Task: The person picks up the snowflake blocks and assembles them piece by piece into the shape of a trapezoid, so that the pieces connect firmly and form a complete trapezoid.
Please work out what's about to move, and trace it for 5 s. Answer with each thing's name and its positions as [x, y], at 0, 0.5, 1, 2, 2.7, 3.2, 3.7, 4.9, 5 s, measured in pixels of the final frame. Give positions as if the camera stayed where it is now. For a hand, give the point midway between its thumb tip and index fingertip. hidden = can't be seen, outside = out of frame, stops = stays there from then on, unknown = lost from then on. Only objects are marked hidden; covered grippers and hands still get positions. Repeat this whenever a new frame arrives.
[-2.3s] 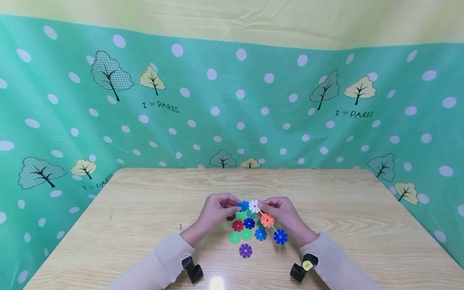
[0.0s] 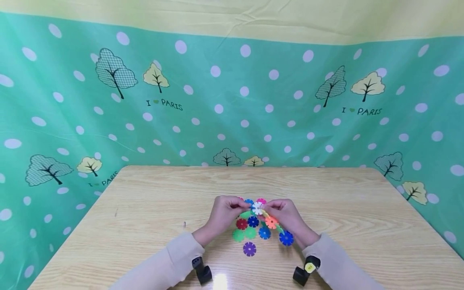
dark brown snowflake block: [234, 216] [234, 216] [234, 216] [234, 216] [234, 214] [232, 213] [231, 212] [248, 206] [248, 207]
left hand: [247, 209] [248, 206] [250, 207] [241, 206] [232, 216] [232, 217] [230, 211] [244, 205] [245, 205]

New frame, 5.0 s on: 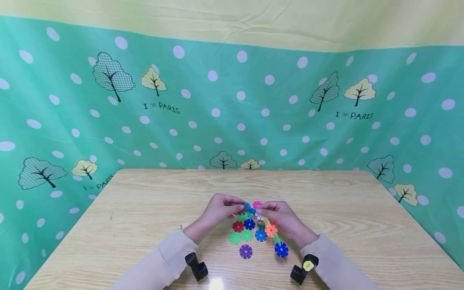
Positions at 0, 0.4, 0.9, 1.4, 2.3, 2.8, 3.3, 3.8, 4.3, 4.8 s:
left hand: [241, 207] [243, 207] [243, 206] [244, 208] [244, 207] [233, 221] [232, 238] stops

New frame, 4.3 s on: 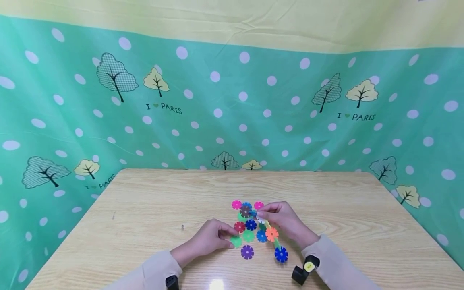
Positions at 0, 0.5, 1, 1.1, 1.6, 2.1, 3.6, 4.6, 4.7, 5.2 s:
light blue snowflake block: [254, 213] [254, 214] [254, 214] [254, 214] [254, 214] [254, 213] [262, 220] [265, 220] [264, 219] hidden
dark brown snowflake block: [245, 212] [245, 212] [246, 211] [246, 211] [246, 211] [247, 210] [254, 216] [256, 217] stops
light green snowflake block: [236, 242] [233, 239] [233, 235] [231, 232] [234, 209] [237, 206] [247, 211] stops
left hand: [234, 243] [232, 241] [231, 236] [230, 232] [230, 211] [233, 209] [242, 213] [246, 215] stops

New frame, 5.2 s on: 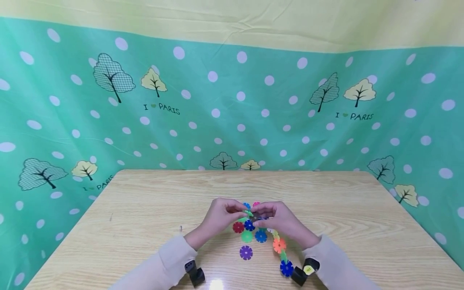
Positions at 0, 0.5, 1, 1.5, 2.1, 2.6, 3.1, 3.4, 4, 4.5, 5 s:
red snowflake block: [239, 227] [239, 227] [239, 228] [236, 229] [234, 213] [239, 205] [239, 205] [239, 205] [240, 206] stops
left hand: [245, 214] [233, 224] [236, 229] [235, 232] [233, 213] [237, 202] [238, 201] [238, 202] [240, 202] stops
right hand: [249, 219] [251, 217] [251, 216] [250, 216] [252, 216] [251, 214] [251, 215] [251, 215] [251, 215] [252, 213] [252, 210]

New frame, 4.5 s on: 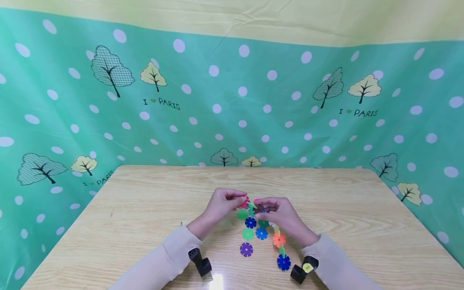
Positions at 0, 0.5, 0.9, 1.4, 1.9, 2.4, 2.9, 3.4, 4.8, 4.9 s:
chain of linked multicolored snowflake blocks: [276, 230] [271, 227] [277, 236] [279, 236] [277, 258] [277, 258] [278, 260] [256, 251] [231, 247] [230, 246]
light blue snowflake block: hidden hidden [270, 226] [273, 226] [270, 250] [270, 249] [272, 252] [259, 242] [236, 244] [236, 243]
dark brown snowflake block: [260, 209] [258, 214] [265, 218] [268, 218] [263, 245] [263, 244] [264, 246] [258, 232] hidden hidden
light green snowflake block: [252, 206] [251, 206] [258, 213] [262, 212] [257, 237] [256, 236] [257, 238] [259, 223] [250, 232] [250, 232]
red snowflake block: [243, 202] [244, 201] [250, 208] [255, 204] [249, 231] [248, 231] [249, 232] [256, 211] [255, 222] [256, 223]
pink snowflake block: [236, 202] [236, 202] [236, 202] [236, 202] [236, 202] [236, 201] [233, 199] [229, 204] [243, 225] [243, 225]
left hand: [243, 198] [243, 198] [249, 202] [234, 200] [234, 202] [234, 203] [233, 202] [229, 206] [244, 227] [244, 228]
right hand: [252, 211] [253, 208] [254, 210] [255, 207] [254, 209] [248, 225] [246, 229] [255, 213] [255, 226] [255, 228]

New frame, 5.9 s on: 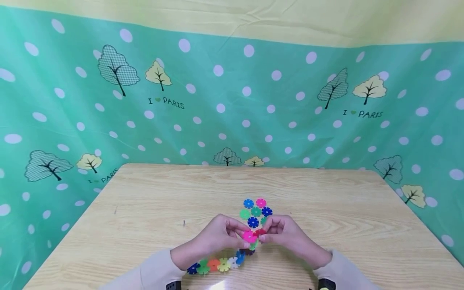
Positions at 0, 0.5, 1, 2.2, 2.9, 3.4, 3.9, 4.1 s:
chain of linked multicolored snowflake blocks: [235, 261] [242, 272] [258, 276] [255, 275] [249, 267] [246, 263] stops
light blue snowflake block: [240, 257] [247, 265] [262, 270] [261, 270] [255, 262] [252, 258] stops
dark brown snowflake block: [247, 251] [251, 255] [267, 259] [266, 260] [260, 253] [257, 249] stops
light green snowflake block: [254, 245] [257, 251] [272, 254] [273, 257] [265, 249] [262, 246] stops
red snowflake block: [260, 232] [263, 235] [280, 240] [281, 242] [275, 236] [272, 233] stops
pink snowflake block: [249, 237] [253, 240] [269, 244] [270, 247] [264, 239] [261, 236] stops
purple snowflake block: [249, 249] [249, 249] [249, 249] [250, 248] [244, 232] [249, 236] stops
left hand: [248, 241] [251, 245] [242, 245] [249, 252] [242, 237] [246, 241] stops
right hand: [259, 238] [254, 241] [267, 243] [266, 248] [261, 241] [258, 237] stops

